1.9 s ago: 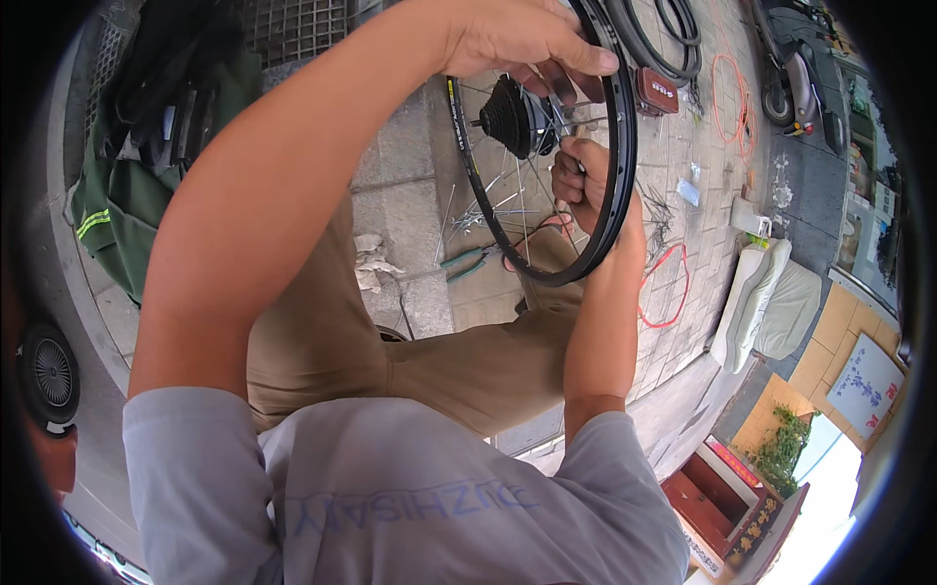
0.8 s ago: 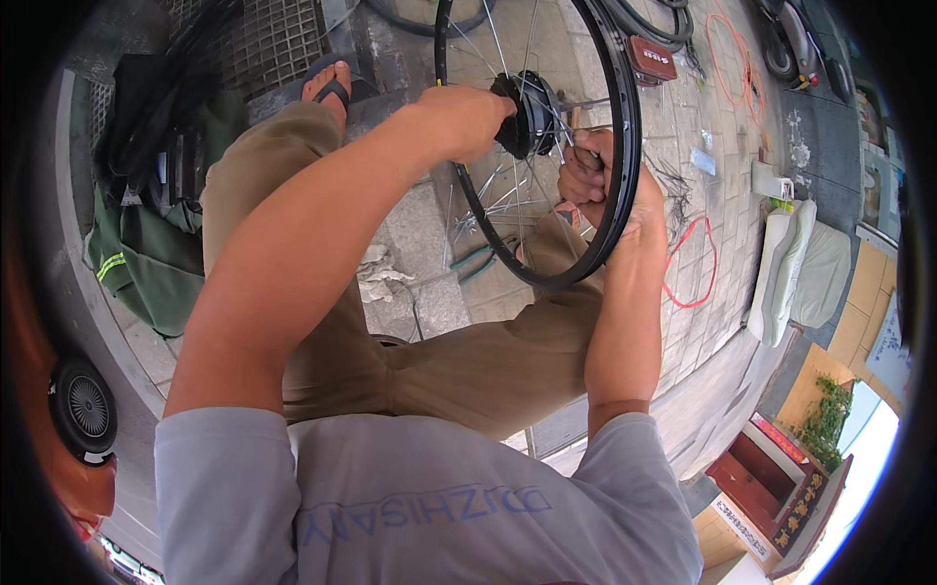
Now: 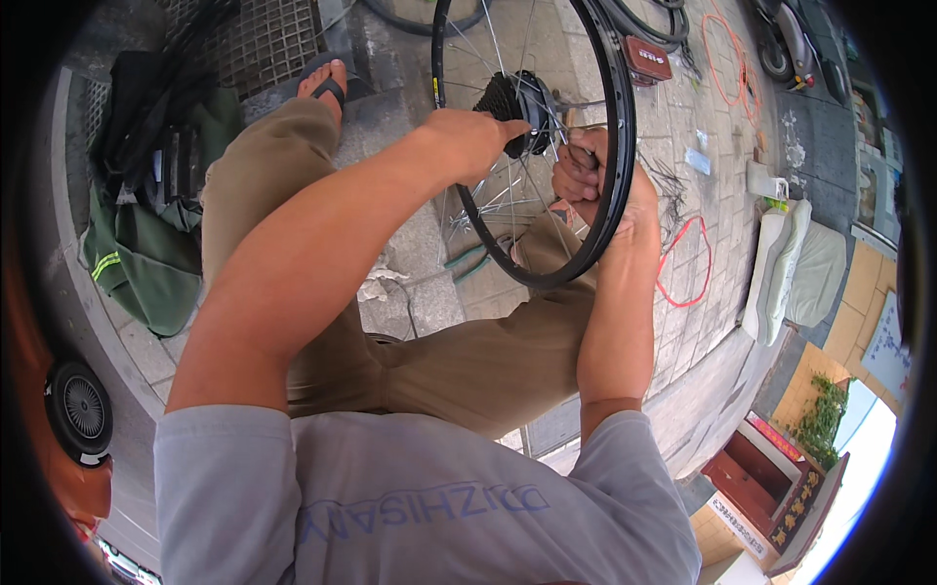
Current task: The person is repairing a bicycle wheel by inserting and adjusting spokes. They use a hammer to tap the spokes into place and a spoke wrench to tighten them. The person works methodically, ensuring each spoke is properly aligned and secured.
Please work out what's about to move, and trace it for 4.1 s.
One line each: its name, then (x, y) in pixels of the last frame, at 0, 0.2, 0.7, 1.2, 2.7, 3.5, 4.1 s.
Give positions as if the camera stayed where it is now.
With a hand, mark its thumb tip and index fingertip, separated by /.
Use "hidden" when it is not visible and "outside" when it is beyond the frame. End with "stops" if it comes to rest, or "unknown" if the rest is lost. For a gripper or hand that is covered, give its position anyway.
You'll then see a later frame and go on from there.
black bicycle wheel with hub motor: (530, 117) (534, 120) (529, 113) (527, 115) (517, 107) (518, 98) (476, 97)
left hand: (467, 156)/(521, 127) (479, 154)/(523, 124) (530, 125)/(537, 108) (521, 120)/(539, 109) (542, 108)/(535, 90) (535, 129)/(572, 123) (536, 149)/(565, 133)
right hand: (576, 132)/(595, 158) (578, 131)/(592, 154) (559, 127)/(562, 149) (558, 119)/(560, 151) (590, 115)/(575, 139) (577, 194)/(592, 180) (579, 176)/(589, 171)

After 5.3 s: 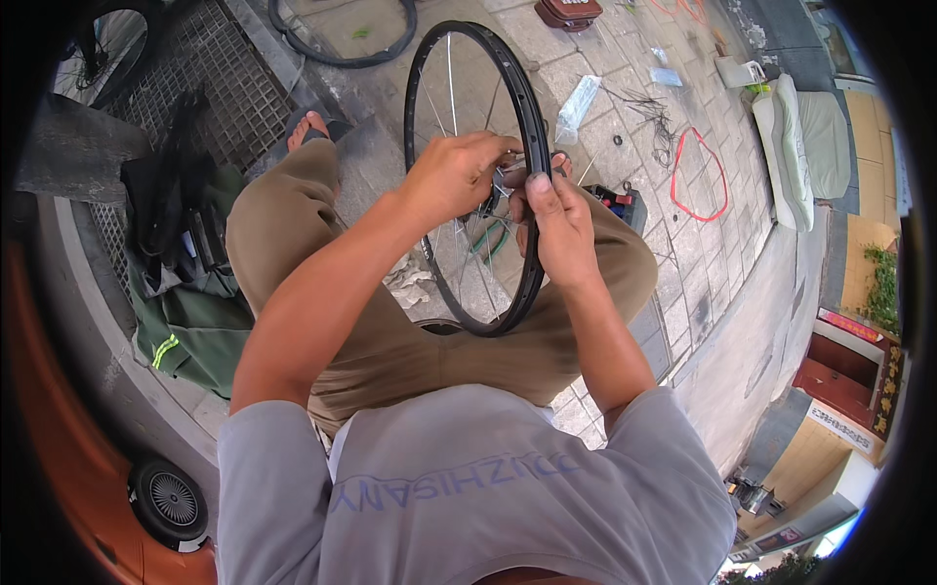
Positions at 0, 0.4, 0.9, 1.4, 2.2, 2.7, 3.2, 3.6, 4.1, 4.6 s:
left hand: (493, 158)/(512, 144) (474, 165)/(489, 152) (476, 168)/(500, 151) (482, 161)/(497, 137) (443, 104)/(429, 101) (440, 90)/(421, 96) (432, 61)/(396, 78) (411, 46)/(394, 59) (424, 43)/(408, 60) (391, 79)/(397, 64)
right hand: (546, 173)/(515, 189) (490, 184)/(484, 174) (467, 172)/(470, 164) (470, 166)/(471, 166) (459, 148)/(475, 164) (457, 149)/(472, 163) (448, 155)/(463, 173) (447, 169)/(447, 172) (449, 174)/(447, 171) (449, 152)/(464, 167)

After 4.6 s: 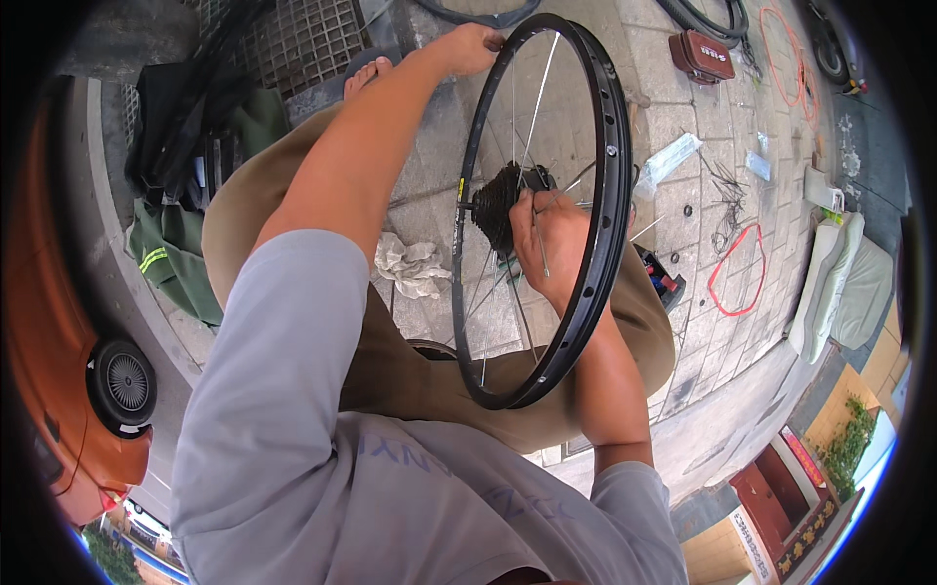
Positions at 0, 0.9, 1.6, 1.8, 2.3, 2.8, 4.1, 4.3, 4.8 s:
black bicycle wheel with hub motor: (539, 208) (543, 208) (549, 215) (550, 218) (554, 225) (556, 229) (539, 232) (554, 238) (562, 246)
left hand: (488, 55)/(501, 38) (506, 60)/(524, 33) (475, 107)/(478, 90) (476, 120)/(480, 104) (479, 126)/(479, 112) (482, 128)/(484, 115) (556, 264)/(572, 262) (579, 276)/(593, 275) (590, 268)/(602, 268)
right hand: (527, 197)/(536, 216) (535, 196)/(543, 217) (542, 200)/(551, 220) (540, 207)/(553, 230) (543, 216)/(555, 232) (545, 227)/(555, 242) (526, 236)/(542, 223) (555, 250)/(563, 237) (556, 354)/(565, 337)

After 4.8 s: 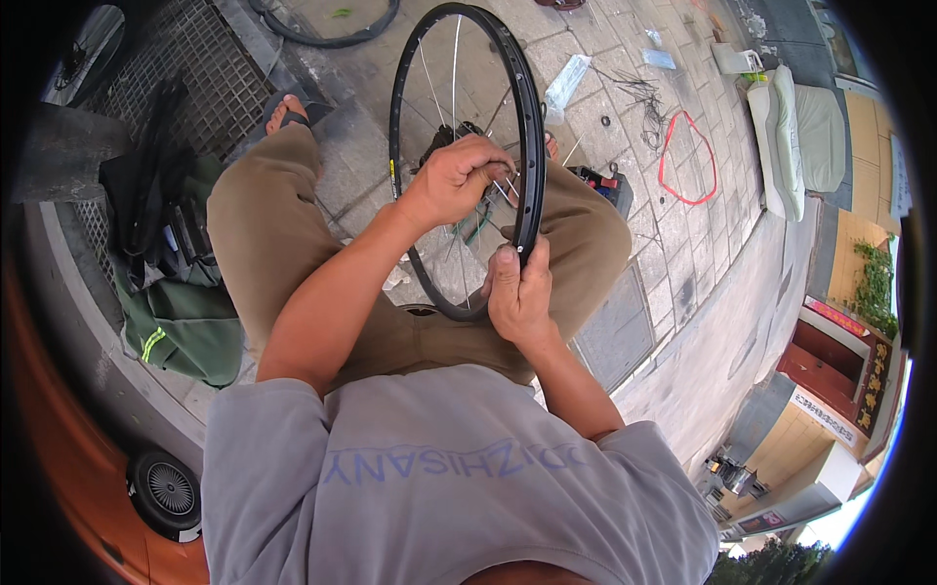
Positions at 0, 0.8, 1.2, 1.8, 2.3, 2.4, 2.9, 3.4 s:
black bicycle wheel with hub motor: (466, 161) (448, 156) (421, 158) (417, 160) (415, 164) (412, 162) (412, 161) (398, 166)
silver metal spoke: hidden hidden (459, 152) (459, 152) (459, 152) (459, 152) (463, 140) (623, 116)
left hand: (498, 170)/(507, 166) (451, 159)/(460, 158) (422, 177)/(418, 181) (421, 193)/(413, 197) (428, 204)/(425, 203) (430, 202)/(424, 204) (442, 207)/(440, 204) (434, 181)/(440, 177)
right hand: (500, 249)/(507, 238) (467, 271)/(480, 243) (547, 152)/(550, 161) (463, 201)/(466, 205) (438, 210)/(450, 216) (435, 210)/(445, 214) (459, 152)/(465, 157) (645, 115)/(628, 107)

